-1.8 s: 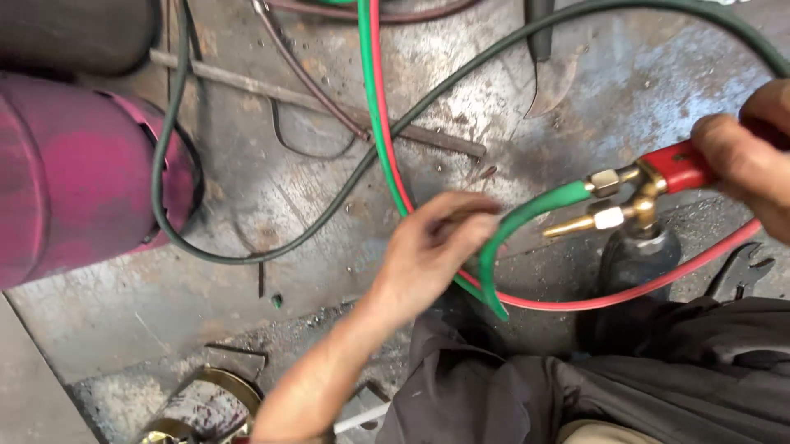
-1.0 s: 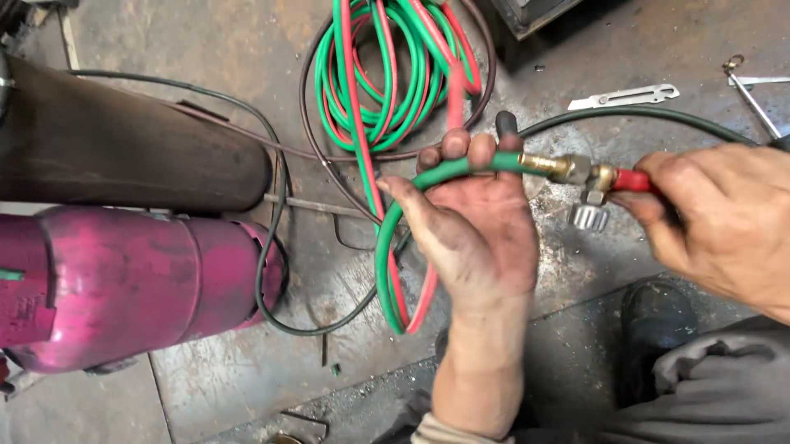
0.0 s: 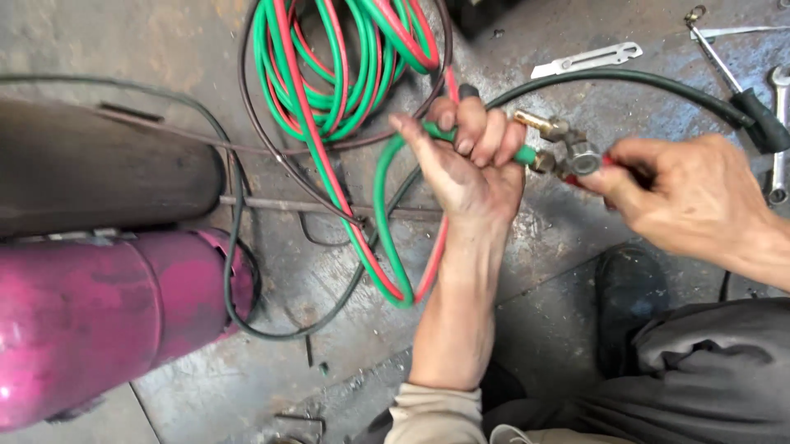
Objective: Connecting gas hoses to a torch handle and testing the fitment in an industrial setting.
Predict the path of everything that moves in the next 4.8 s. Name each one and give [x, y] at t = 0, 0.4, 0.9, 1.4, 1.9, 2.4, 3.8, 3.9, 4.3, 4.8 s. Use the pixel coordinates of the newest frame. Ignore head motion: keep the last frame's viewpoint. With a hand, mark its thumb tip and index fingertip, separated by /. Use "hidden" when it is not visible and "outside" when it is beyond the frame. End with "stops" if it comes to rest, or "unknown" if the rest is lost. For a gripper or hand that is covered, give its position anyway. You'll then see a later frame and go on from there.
cutting torch with red handle: [599, 165] [603, 160] [601, 213] [618, 226] [600, 175] [601, 209] [484, 118] [432, 74] [344, 149] [382, 131]
green and red twin gas hose: [432, 131] [414, 159] [416, 162] [406, 165] [443, 170] [453, 166] [507, 252] [501, 234] [522, 232] [563, 302]
left hand: [385, 113]/[448, 135] [365, 149]/[424, 160] [390, 136]/[443, 171] [407, 144]/[445, 185] [393, 158]/[442, 157] [413, 149]/[458, 158] [534, 156]/[517, 105] [487, 139]/[493, 95] [378, 156]/[437, 53] [412, 134]/[465, 99]
right hand: [590, 186]/[609, 208] [597, 177]/[620, 174] [580, 188]/[605, 210] [557, 197]/[573, 234] [592, 182]/[612, 172] [575, 191]/[596, 212] unknown

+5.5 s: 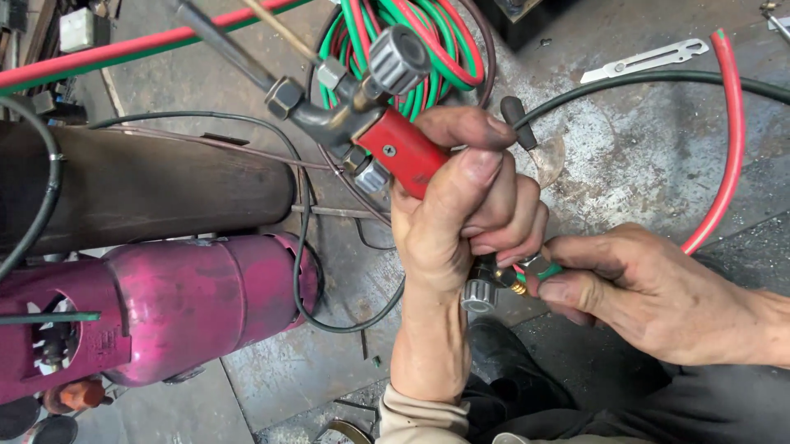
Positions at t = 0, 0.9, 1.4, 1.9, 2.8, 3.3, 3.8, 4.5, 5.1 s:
cutting torch with red handle: [401, 150] [413, 140] [408, 159] [422, 152] [412, 191] [414, 202] [460, 176] [440, 193] [431, 230]
green and red twin gas hose: [549, 271] [563, 289] [548, 278] [577, 306] [565, 237] [563, 226] [610, 332] [581, 269] [572, 227]
left hand: [475, 155]/[494, 144] [429, 143]/[441, 128] [462, 173]/[481, 167] [461, 169]/[471, 162] [464, 169]/[474, 152] [440, 178]/[439, 157] [494, 191]/[506, 187] [495, 184]/[511, 173] [449, 198]/[453, 178]
right hand: [548, 291]/[537, 298] [567, 283]/[553, 325] [553, 304]/[553, 311] [575, 280]/[542, 327] [549, 262]/[563, 246] [551, 245]/[569, 227] [603, 307]/[571, 347] [561, 293]/[585, 282] [582, 242]/[589, 223]

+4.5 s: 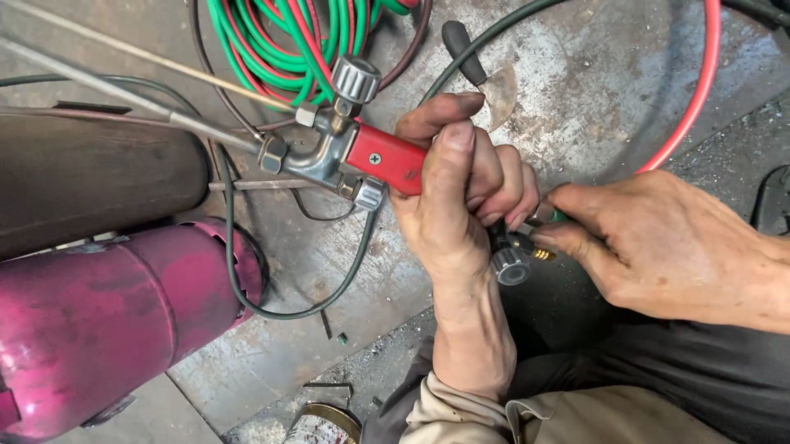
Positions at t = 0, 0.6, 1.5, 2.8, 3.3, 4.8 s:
cutting torch with red handle: [385, 158] [382, 207] [344, 241] [307, 220] [305, 132] [145, 244]
green and red twin gas hose: [558, 216] [543, 171] [575, 179] [521, 174] [511, 159] [394, 175]
left hand: [457, 134]/[476, 115] [398, 162]/[397, 135] [330, 228]/[385, 215] [391, 191]/[343, 159] [323, 99]/[323, 81] outside
right hand: [542, 248]/[563, 229] [557, 186]/[562, 162] [570, 197]/[562, 159] [558, 180]/[539, 174] [538, 185]/[515, 167] [389, 191]/[377, 152]

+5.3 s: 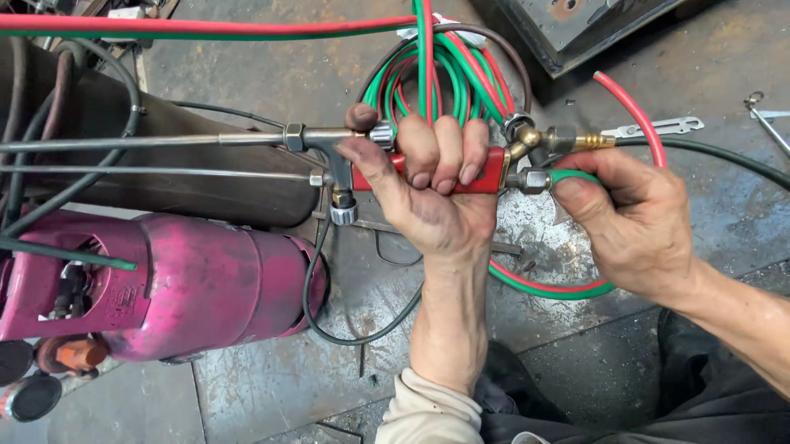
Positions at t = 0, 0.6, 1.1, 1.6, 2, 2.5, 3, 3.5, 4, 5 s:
cutting torch with red handle: [401, 170] [448, 145] [513, 94] [434, 126] [425, 137] [446, 143] [465, 132] [456, 137] [443, 162] [445, 210]
green and red twin gas hose: [574, 176] [584, 277] [595, 275] [595, 212] [614, 172] [596, 199] [559, 210] [633, 292] [631, 213] [594, 252]
left hand: [339, 152]/[373, 121] [423, 161]/[475, 129] [427, 79]/[502, 21] [328, 181]/[472, 81] [353, 138]/[430, 112] [387, 139]/[470, 143] [437, 150]/[505, 165] [427, 172]/[480, 190] [392, 151]/[474, 170] [517, 233]/[496, 261]
right hand: [560, 186]/[561, 174] [592, 211]/[600, 232] [605, 188]/[600, 188] [598, 222]/[592, 184] [615, 189]/[611, 156] [596, 211]/[584, 195] [603, 218]/[573, 225] [592, 214]/[592, 241] [623, 223]/[626, 198] [602, 257]/[564, 264]

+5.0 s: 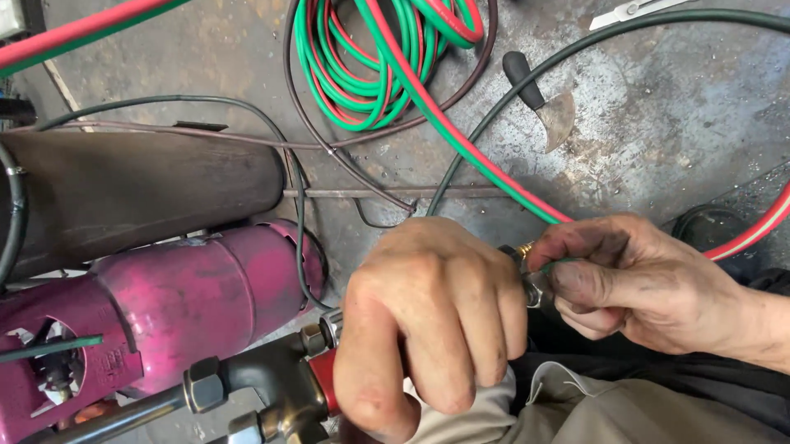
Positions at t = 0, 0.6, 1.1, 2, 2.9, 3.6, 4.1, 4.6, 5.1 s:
cutting torch with red handle: [323, 376] [376, 263] [379, 182] [383, 217] [433, 222] [405, 193] [387, 170] [413, 168] [420, 181]
green and red twin gas hose: [562, 265] [567, 234] [609, 340] [574, 273] [638, 429] [581, 262] [608, 322] [573, 308] [598, 237]
left hand: [408, 403]/[402, 411] [394, 304]/[423, 322] [362, 179]/[419, 241] [396, 194]/[451, 251] [434, 217]/[489, 285] [428, 167]/[477, 229] [372, 130]/[432, 194] [401, 159]/[453, 224] [427, 149]/[487, 192]
right hand: [569, 276]/[531, 279] [566, 259]/[576, 290] [599, 306]/[556, 327] [568, 291]/[559, 295] [655, 408]/[571, 430] [551, 289]/[570, 274] [599, 293]/[599, 322] [584, 343]/[567, 354] [568, 265]/[582, 247]

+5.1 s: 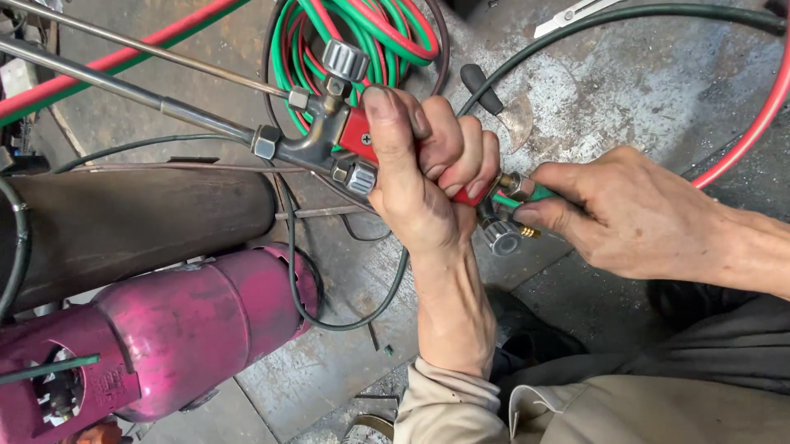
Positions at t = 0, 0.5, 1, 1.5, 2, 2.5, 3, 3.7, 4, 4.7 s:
cutting torch with red handle: [360, 133] [371, 119] [302, 173] [317, 205] [335, 213] [345, 217] [353, 236] [344, 235] [351, 234] [355, 239]
green and red twin gas hose: [541, 194] [528, 208] [500, 207] [512, 155] [521, 177] [513, 172] [516, 166] [523, 187] [529, 184] [532, 178]
left hand: [362, 105]/[417, 139] [320, 78]/[373, 113] [286, 188]/[336, 200] [292, 186]/[335, 179] [291, 204]/[338, 200] [287, 211]/[336, 208] [297, 238]/[343, 230] [286, 228]/[334, 227] [291, 228]/[342, 224] [292, 235]/[344, 229]
right hand: [517, 220]/[532, 207] [541, 205]/[534, 233] [514, 236]/[505, 201] [524, 172]/[521, 146] [516, 195]/[506, 160] [517, 195]/[517, 167] [522, 178]/[525, 151] [532, 205]/[515, 171] [525, 202]/[513, 169] [521, 199]/[516, 167]

